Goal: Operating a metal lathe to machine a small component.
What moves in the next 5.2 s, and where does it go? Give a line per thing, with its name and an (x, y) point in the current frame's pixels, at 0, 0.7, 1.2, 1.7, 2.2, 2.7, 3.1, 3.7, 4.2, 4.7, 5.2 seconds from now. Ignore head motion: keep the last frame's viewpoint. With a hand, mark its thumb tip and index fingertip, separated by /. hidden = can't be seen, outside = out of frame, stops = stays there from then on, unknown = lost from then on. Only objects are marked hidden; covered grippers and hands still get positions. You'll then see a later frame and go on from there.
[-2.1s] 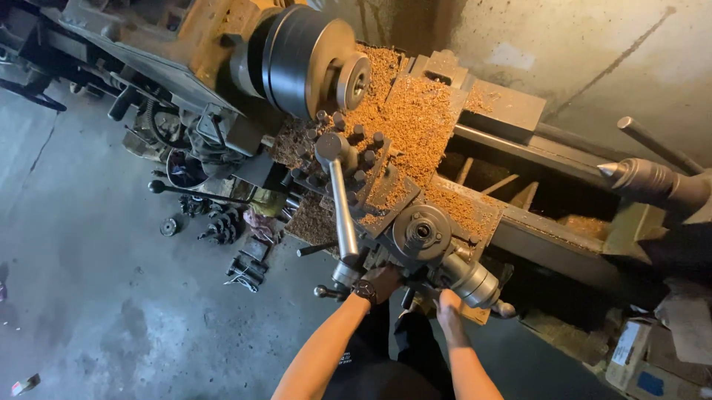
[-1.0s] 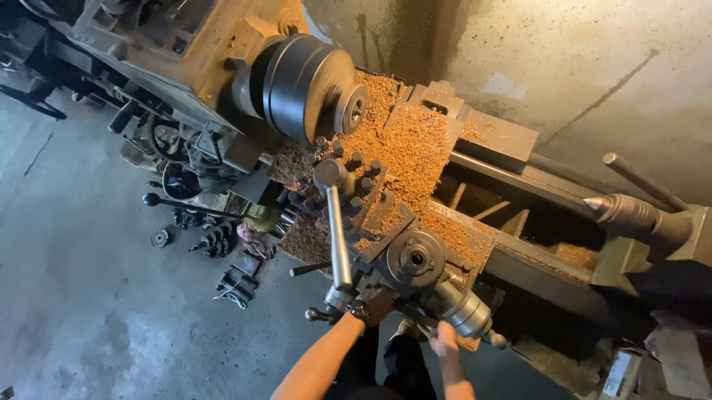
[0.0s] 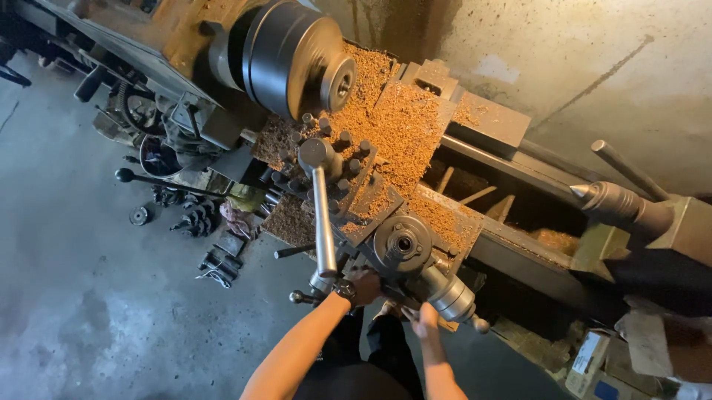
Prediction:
left hand: (378, 295)/(380, 292) (411, 297)/(407, 288) (355, 308)/(347, 295) (321, 300)/(307, 283) (386, 301)/(362, 277) (382, 275)/(376, 280) (396, 283)/(369, 272) (377, 272)/(374, 276) (400, 284)/(367, 275) (372, 268)/(364, 270) (374, 275)/(369, 275)
right hand: (421, 298)/(417, 290) (417, 286)/(407, 291) (425, 289)/(419, 286) (412, 298)/(421, 286) (400, 294)/(405, 298) (412, 304)/(422, 293) (398, 298)/(405, 298) (405, 302)/(419, 286) (391, 298)/(409, 295) (407, 302)/(419, 284) (389, 294)/(403, 296)

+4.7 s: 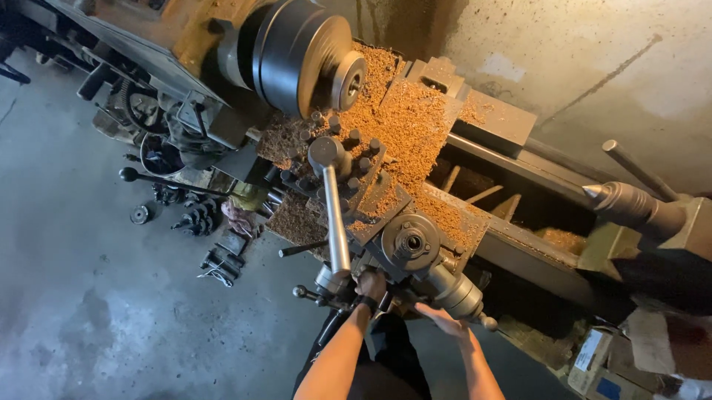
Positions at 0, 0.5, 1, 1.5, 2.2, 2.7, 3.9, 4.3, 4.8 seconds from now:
dark carriage handwheel: (400, 293) (400, 288) (394, 280) (391, 281) (395, 291) (391, 286) (394, 290) (394, 296) (390, 286)
left hand: (379, 268)/(370, 270) (381, 275)/(376, 276) (332, 288)/(302, 265) (332, 292)/(311, 276) (383, 292)/(379, 285) (406, 299)/(401, 290) (408, 300)/(404, 294) (381, 295)/(378, 289) (407, 304)/(405, 296)
right hand: (416, 303)/(427, 285) (398, 295)/(411, 297) (373, 276)/(391, 282) (409, 278)/(414, 287) (421, 288)/(422, 283) (422, 294)/(420, 296) (409, 300)/(408, 293) (425, 297)/(423, 289) (403, 326)/(394, 324)

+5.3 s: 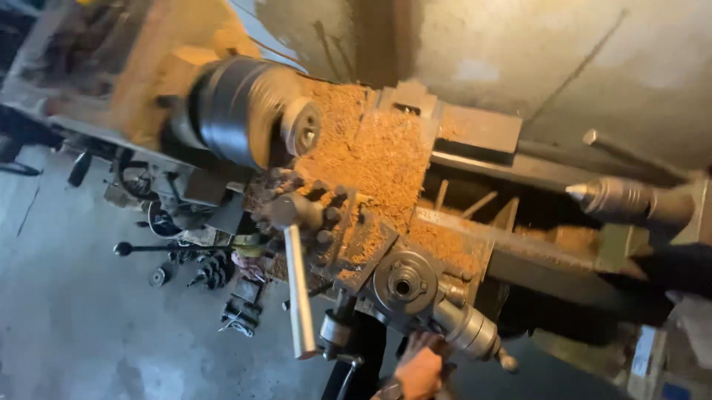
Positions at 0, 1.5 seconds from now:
cross-slide ball crank handle: (337, 356) (364, 354)
left hand: (446, 363)/(440, 357) (339, 361)/(341, 353)
right hand: (425, 385)/(419, 380) (412, 372)/(412, 370)

